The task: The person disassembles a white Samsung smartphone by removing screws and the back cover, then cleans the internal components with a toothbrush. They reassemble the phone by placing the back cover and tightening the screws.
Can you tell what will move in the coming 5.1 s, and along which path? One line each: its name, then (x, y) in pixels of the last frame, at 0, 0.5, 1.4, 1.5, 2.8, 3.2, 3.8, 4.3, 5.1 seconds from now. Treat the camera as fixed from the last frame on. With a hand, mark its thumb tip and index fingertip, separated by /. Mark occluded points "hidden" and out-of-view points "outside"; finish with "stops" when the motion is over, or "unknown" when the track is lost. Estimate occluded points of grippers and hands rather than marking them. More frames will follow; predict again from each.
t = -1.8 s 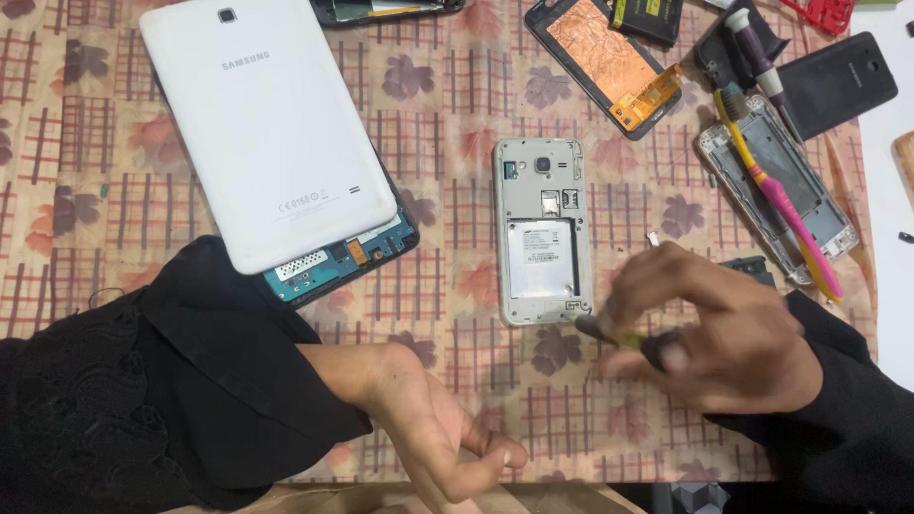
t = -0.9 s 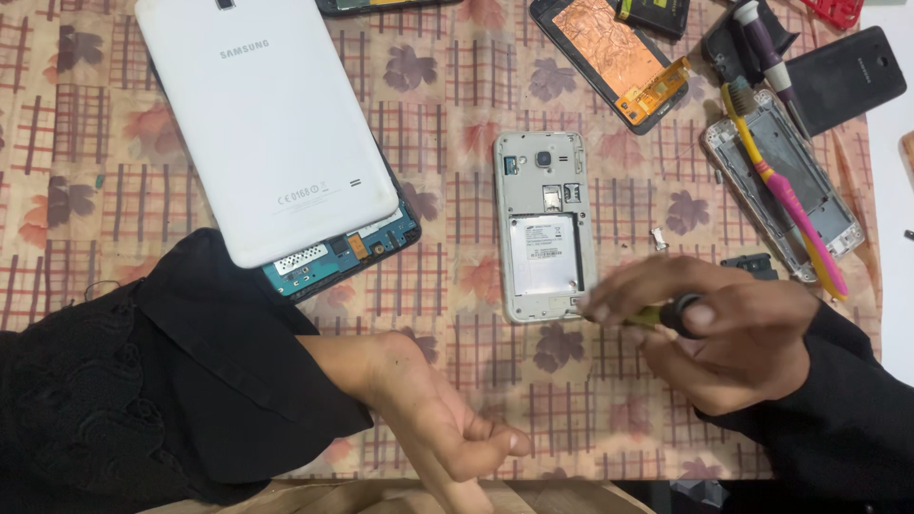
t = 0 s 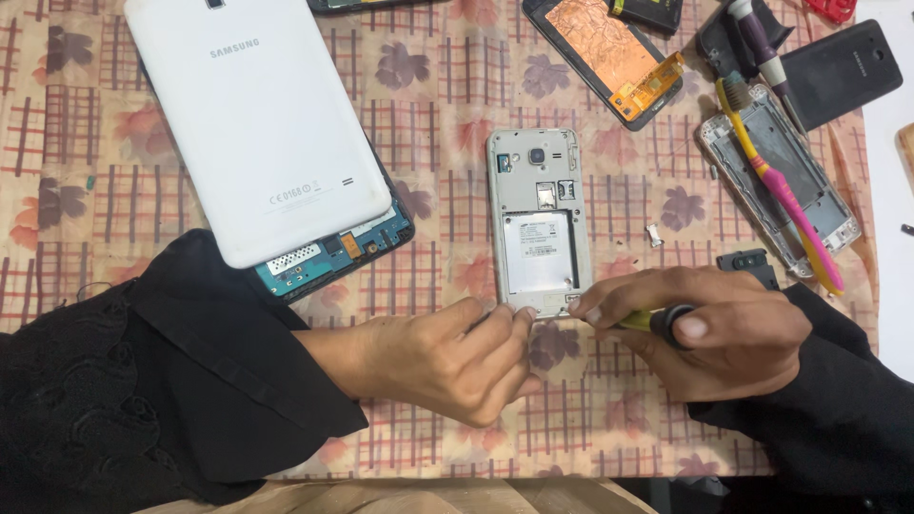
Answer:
green and black screwdriver: (646, 321) (654, 322) (679, 333) (661, 329) (664, 379) (680, 373) (648, 393) (650, 361) (598, 360)
left hand: (537, 372)/(490, 331) (536, 371)/(497, 329) (532, 337)/(494, 327) (526, 334)/(492, 324) (514, 331)/(486, 334) (516, 324)/(486, 330) (513, 328)/(489, 331) (514, 329)/(490, 331) (536, 349)/(498, 326)
right hand: (613, 337)/(660, 302) (627, 347)/(667, 309) (720, 343)/(651, 340) (674, 358)/(636, 342) (598, 384)/(592, 347) (625, 357)/(611, 330) (594, 349)/(595, 336) (576, 369)/(594, 334) (573, 345)/(567, 330)

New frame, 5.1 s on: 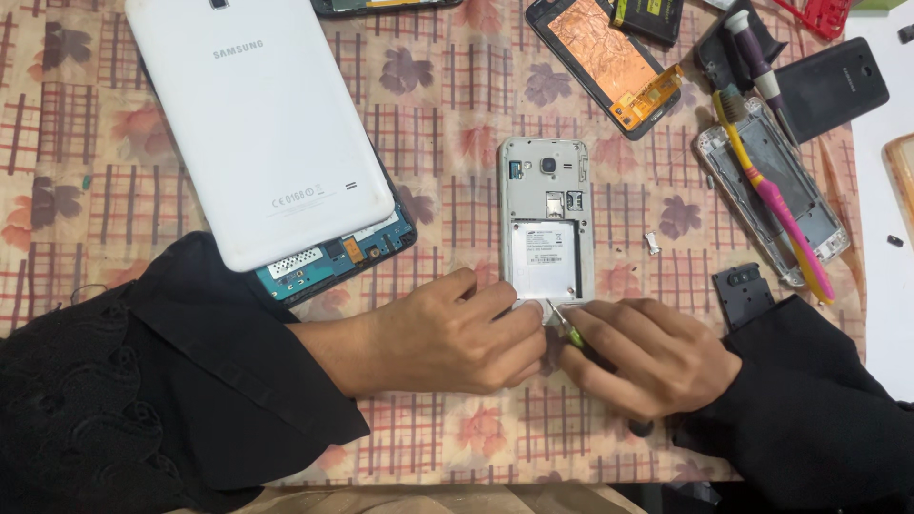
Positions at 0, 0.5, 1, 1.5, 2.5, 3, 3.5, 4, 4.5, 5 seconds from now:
green and black screwdriver: (600, 368) (595, 369) (590, 373) (596, 377) (615, 369) (710, 309) (707, 277) (691, 317) (665, 383) (653, 386)
left hand: (539, 357)/(501, 334) (539, 357)/(501, 334) (536, 352)/(496, 335) (533, 353)/(498, 337) (517, 338)/(526, 308) (510, 335)/(521, 303) (510, 332)/(519, 301) (515, 328)/(515, 303) (518, 323)/(523, 298) (517, 317)/(518, 303)
right hand: (575, 353)/(570, 338) (580, 363)/(571, 345) (571, 358)/(570, 341) (582, 359)/(569, 344) (567, 345)/(581, 335) (681, 261)/(705, 252) (650, 250)/(655, 234) (624, 279)/(632, 270) (597, 400)/(620, 342) (585, 365)/(604, 356)

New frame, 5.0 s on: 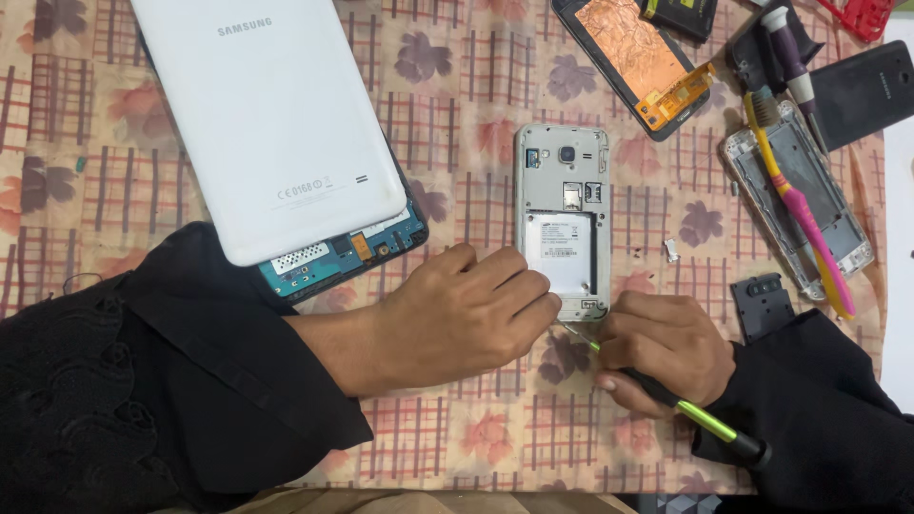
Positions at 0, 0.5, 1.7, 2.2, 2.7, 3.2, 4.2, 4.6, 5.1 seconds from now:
green and black screwdriver: (663, 393) (640, 408) (690, 301) (670, 381) (676, 330) (692, 334) (640, 319) (613, 327) (615, 333)
left hand: (528, 317)/(529, 303) (529, 316)/(532, 297) (527, 321)/(545, 300) (525, 313)/(540, 295) (522, 329)/(543, 293) (512, 326)/(572, 256) (516, 335)/(580, 220) (522, 336)/(584, 220) (522, 337)/(583, 229)
right hand: (593, 368)/(614, 360) (570, 378)/(601, 366) (610, 292)/(634, 303) (593, 354)/(624, 353) (629, 300)/(651, 275) (627, 338)/(692, 276) (579, 331)/(735, 293) (578, 348)/(650, 318) (580, 372)/(658, 331)

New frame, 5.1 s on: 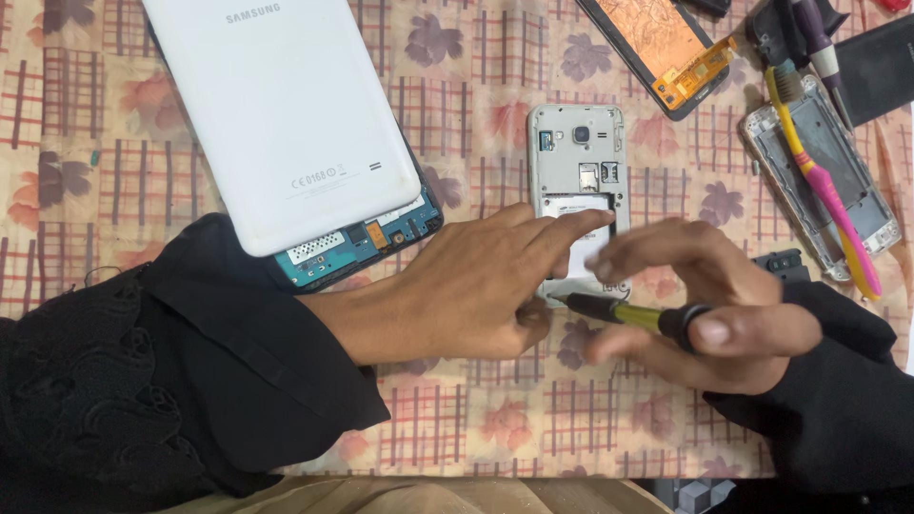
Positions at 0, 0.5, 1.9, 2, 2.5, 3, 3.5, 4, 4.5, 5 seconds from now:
green and black screwdriver: (628, 314) (600, 309) (615, 299) (624, 300) (710, 319) (706, 175) (700, 128) (704, 165) (667, 295) (664, 296)
white Samsung smartphone without back cover: (578, 204) (578, 204) (578, 204) (578, 204) (578, 204) (578, 204) (578, 204) (578, 204) (564, 221) (557, 221)
left hand: (534, 324)/(595, 213) (527, 321)/(588, 215) (514, 315)/(564, 257) (517, 307)/(559, 269) (533, 307)/(549, 280) (546, 291)/(546, 268) (634, 236)/(641, 221) (571, 294)/(584, 252) (530, 320)/(538, 280) (528, 324)/(536, 279)
right hand: (593, 355)/(672, 308) (600, 349)/(629, 323) (613, 350)/(661, 283) (620, 329)/(676, 284) (673, 327)/(708, 277) (709, 168)/(853, 94) (692, 139)/(817, 81) (680, 174)/(829, 123) (633, 305)/(761, 276) (639, 301)/(772, 277)

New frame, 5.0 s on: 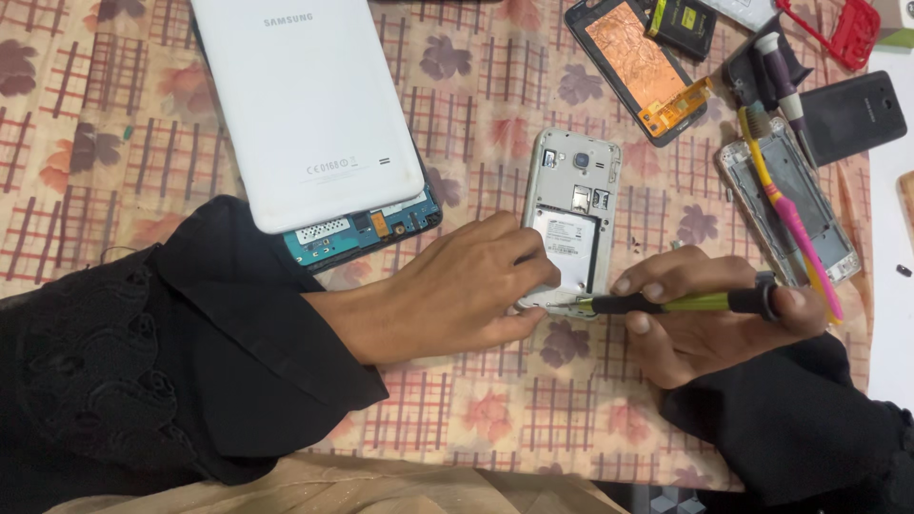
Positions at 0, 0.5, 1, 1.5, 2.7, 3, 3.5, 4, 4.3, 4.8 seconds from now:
green and black screwdriver: (668, 303) (657, 353) (662, 366) (650, 377) (641, 382) (669, 298) (631, 402) (659, 371) (653, 375) (685, 356)
left hand: (532, 325)/(542, 282) (532, 322)/(539, 280) (530, 321)/(532, 277) (531, 309)/(536, 281) stops
right hand: (642, 309)/(776, 286) (606, 321)/(590, 302) (609, 350)/(600, 329) (605, 370)/(595, 331) (590, 364)/(592, 335) (623, 271)/(616, 303) (562, 384)/(597, 352) (601, 338)/(611, 345) (597, 342)/(599, 341) (599, 319)/(612, 338)

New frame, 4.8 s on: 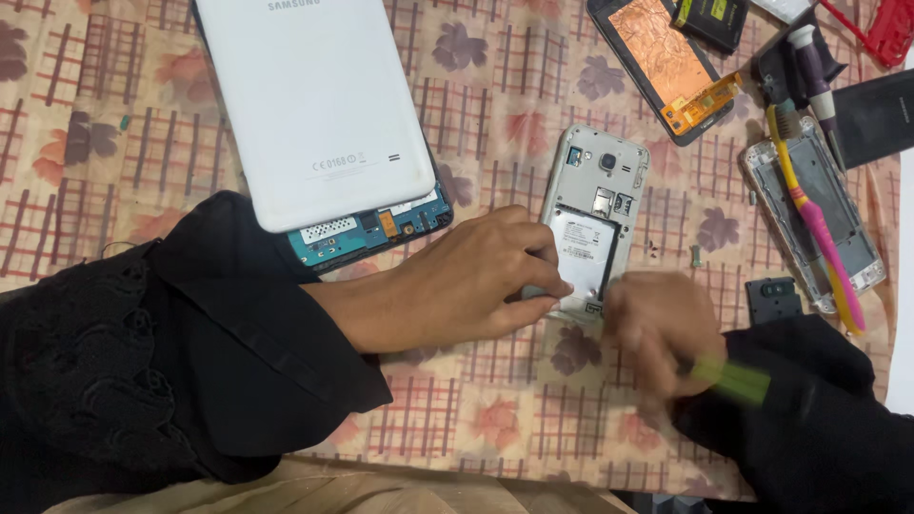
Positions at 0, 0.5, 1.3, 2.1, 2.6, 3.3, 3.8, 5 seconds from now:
green and black screwdriver: (700, 368) (663, 379) (710, 356) (726, 336) (724, 331) (680, 301) (658, 311) (682, 316)
left hand: (545, 312)/(558, 297) (543, 312)/(557, 298) (518, 310)/(514, 308) (548, 314)/(518, 318) (539, 310)/(528, 298) (565, 325)/(554, 308) (555, 319)/(552, 300) (537, 323)/(539, 311)
right hand: (612, 328)/(624, 346) (589, 369)/(617, 352) (671, 327)/(648, 322) (691, 298)/(657, 297) (684, 295)/(654, 297) (621, 260)/(620, 263) (603, 266)/(612, 257) (626, 272)/(632, 266)

